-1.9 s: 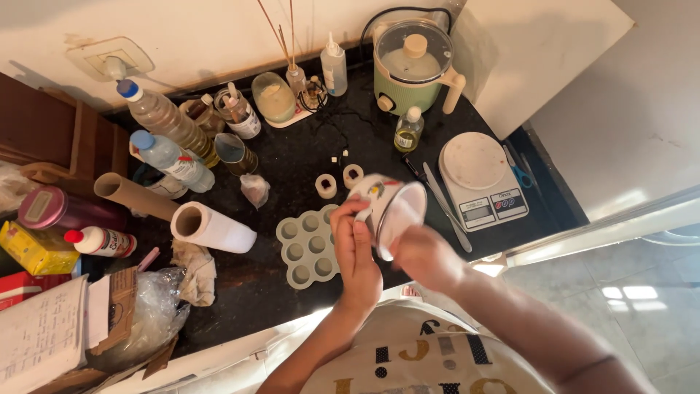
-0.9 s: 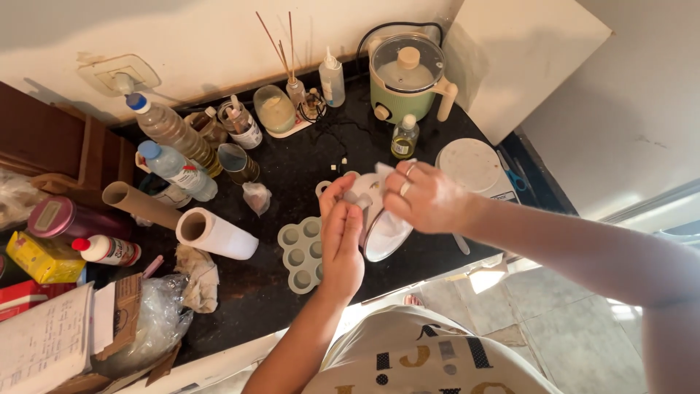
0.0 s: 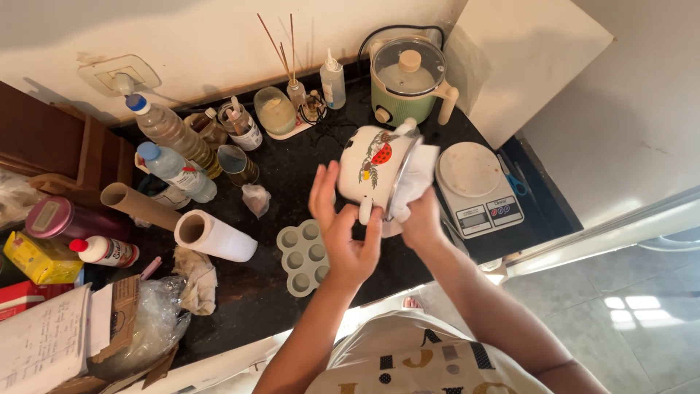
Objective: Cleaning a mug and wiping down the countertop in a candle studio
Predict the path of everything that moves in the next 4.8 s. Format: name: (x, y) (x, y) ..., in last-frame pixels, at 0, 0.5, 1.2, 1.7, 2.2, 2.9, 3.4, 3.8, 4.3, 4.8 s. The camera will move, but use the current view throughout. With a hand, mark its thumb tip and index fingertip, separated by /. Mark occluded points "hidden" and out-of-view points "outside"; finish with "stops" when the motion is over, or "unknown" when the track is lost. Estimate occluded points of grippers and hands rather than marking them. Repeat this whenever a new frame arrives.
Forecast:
white enamel mug with fruit print: (378, 167) (366, 188) (376, 207) (362, 200) (399, 195) (377, 178) (390, 183) (383, 193) (400, 233) (422, 238)
white paper towel sheet: (416, 181) (471, 204) (399, 148) (441, 158) (430, 115) (413, 221) (396, 215) (394, 196) (418, 236) (462, 243)
left hand: (383, 211)/(369, 217) (351, 213)/(348, 233) (369, 246)/(369, 255) (300, 190)/(318, 218) (358, 212)/(375, 218) (352, 216)/(365, 203) (373, 222)/(380, 228) (363, 228)/(373, 238) (390, 261)/(393, 268) (394, 254)/(403, 266)
right hand: (393, 186)/(399, 172) (403, 190)/(413, 154) (398, 146)/(367, 145) (398, 168)/(388, 159) (426, 124)/(419, 132) (414, 207)/(402, 214) (399, 222)/(374, 215) (393, 229)/(379, 230) (407, 258)/(398, 262) (487, 244)/(471, 245)

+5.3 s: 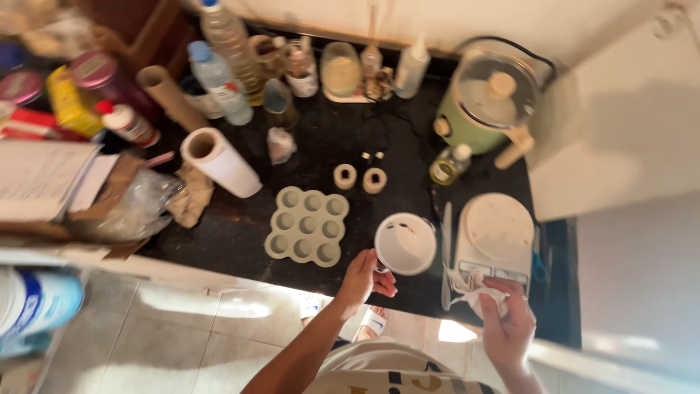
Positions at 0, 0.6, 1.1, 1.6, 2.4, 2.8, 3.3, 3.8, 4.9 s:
white paper towel sheet: (477, 290) (289, 324) outside outside hidden hidden hidden hidden hidden
white rectangular board: (618, 120) (618, 120) (618, 120) (618, 120) (618, 120) (618, 120) (618, 120) (618, 120) (658, 127)
left hand: (373, 250)/(382, 262) (276, 328)/(287, 299) outside outside outside outside (291, 373)/(303, 378) (403, 247)/(414, 252) (555, 274)/(565, 263)
right hand: (485, 295)/(484, 286) (287, 321)/(284, 301) outside outside (67, 362)/(77, 359) (226, 393)/(225, 393) (446, 391)/(439, 382) (577, 285)/(574, 289) outside/(697, 177)

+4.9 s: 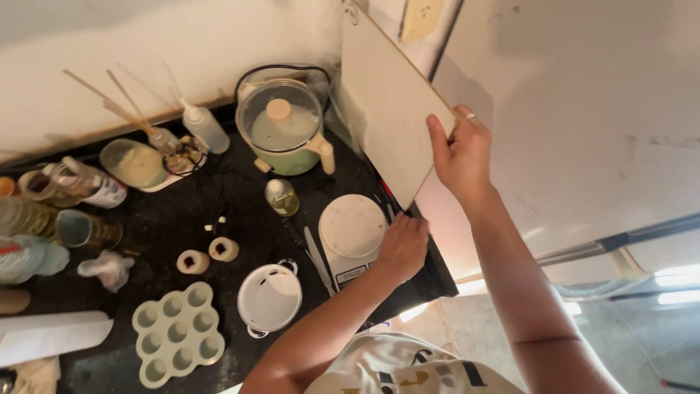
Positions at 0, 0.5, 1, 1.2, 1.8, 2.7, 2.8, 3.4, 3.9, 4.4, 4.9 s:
white rectangular board: (392, 104) (409, 121) (422, 162) (430, 181) (461, 197) (458, 205) (448, 203) (455, 209) (462, 220) (408, 232) (359, 238)
red pen: (386, 189) (386, 189) (381, 205) (379, 209) (364, 217) stops
left hand: (420, 241)/(423, 228) (412, 249)/(406, 228) (416, 245)/(404, 226) (409, 243)/(407, 236) (393, 273)/(397, 258) (385, 313)/(386, 283) (390, 307)/(392, 274) (420, 258)/(416, 226) (427, 270)/(426, 241) (380, 273)/(371, 216) (362, 295)/(341, 229)
right hand: (434, 118)/(441, 128) (454, 162)/(460, 173) (477, 210)/(483, 220) (489, 227)/(516, 219) (527, 233)/(547, 253) (533, 253)/(554, 272) (518, 262)/(539, 275) (501, 277)/(527, 282) (511, 286)/(511, 314) (432, 339)/(440, 294) (378, 142)/(374, 145)

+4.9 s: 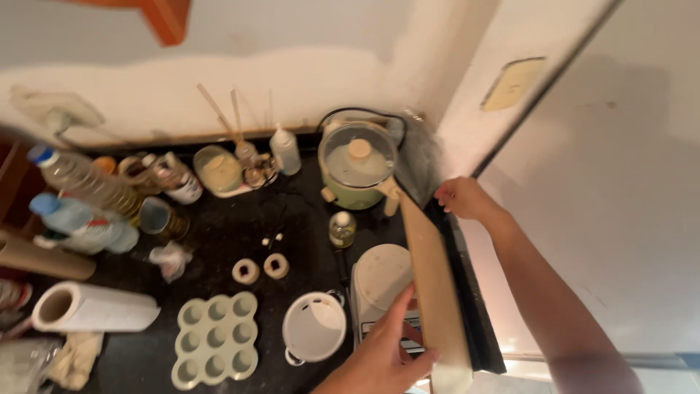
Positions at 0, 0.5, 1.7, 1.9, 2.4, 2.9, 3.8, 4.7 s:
white rectangular board: (435, 290) (422, 287) (453, 288) (453, 291) (454, 282) (459, 278) (460, 271) (500, 287)
black power cord with plug: (364, 109) (364, 109) (364, 109) (364, 109) (419, 132) (462, 169) (464, 164) (462, 155)
clear plastic bag: (419, 159) (423, 154) (482, 278) (482, 278) (482, 278) (482, 278) (482, 278) hidden
left hand: (439, 350)/(420, 277) (428, 350)/(411, 277) (475, 358)/(439, 282) (474, 358)/(435, 284) (480, 348)/(444, 276) (485, 349)/(447, 276) (489, 338)/(456, 270) (501, 337)/(486, 284)
right hand: (445, 196)/(440, 198) (434, 193)/(442, 189) (515, 297)/(525, 266) (471, 180)/(472, 178) (444, 151)/(449, 147) (522, 106)/(525, 111) (517, 93)/(528, 99) (498, 350)/(509, 332)

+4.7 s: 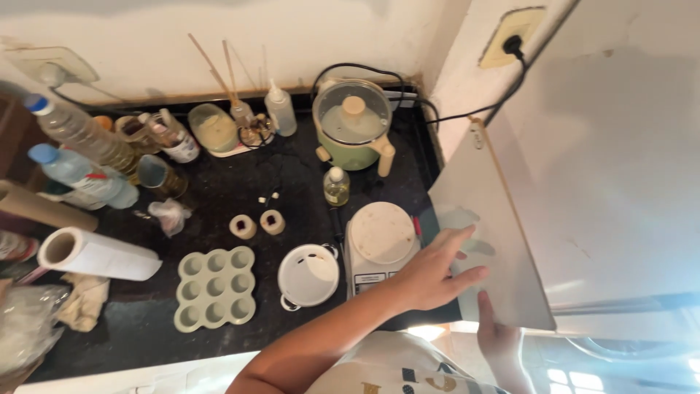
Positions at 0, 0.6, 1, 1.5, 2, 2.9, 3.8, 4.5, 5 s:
white rectangular board: (487, 235) (501, 228) (493, 227) (487, 229) (488, 226) (489, 223) (486, 225) (486, 227) (491, 233)
green electric pot with glass lid: (352, 124) (352, 124) (352, 124) (352, 124) (352, 121) (366, 133) (351, 130) (360, 135) (360, 151)
small bottle of yellow oil: (336, 186) (336, 186) (336, 186) (336, 186) (336, 186) (336, 186) (288, 173) (294, 174) (294, 174)
left hand: (481, 270)/(472, 227) (314, 160)/(308, 159) (326, 150)/(317, 155) (332, 157)/(320, 151) (329, 153)/(323, 162) (318, 175)/(334, 160) (294, 183)/(291, 142) (337, 148)/(335, 150) (341, 170)/(342, 176)
right hand: (484, 298)/(496, 283) (488, 292)/(514, 283) (480, 290)/(504, 273) (475, 285)/(498, 269) (476, 285)/(491, 270) (474, 284)/(495, 266) (472, 282)/(492, 266) (478, 286)/(489, 275) (471, 291)/(490, 278)

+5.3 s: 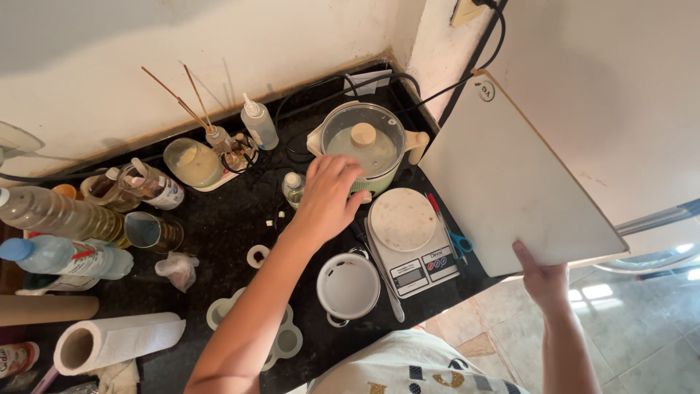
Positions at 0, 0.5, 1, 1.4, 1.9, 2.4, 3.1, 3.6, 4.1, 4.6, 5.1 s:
white rectangular board: (512, 184) (574, 163) (509, 104) outside (374, 16) (342, 12) (321, 51) (330, 52) (335, 67) stops
black power cord with plug: (437, 94) (437, 94) (437, 94) (437, 94) (418, 84) (414, 76) (408, 71) (387, 82) (423, 93) stops
left hand: (367, 196)/(362, 176) (341, 212)/(339, 197) (349, 115)/(396, 121) (306, 69)/(315, 72) (339, 77)/(325, 77) (347, 92)/(339, 93) (344, 91)/(338, 97) (334, 88)/(328, 83) (339, 140)/(344, 118) (336, 358)/(335, 342) (332, 353)/(333, 342)
right hand: (516, 243)/(530, 231) (586, 241)/(600, 229) (584, 164)/(567, 121) (582, 49)/(590, 21) (449, 20)/outside (409, 3)/outside (368, 48)/(375, 20) (380, 56)/(408, 34) (442, 137)/(443, 108) (408, 249)/(414, 197) (396, 261)/(405, 200)

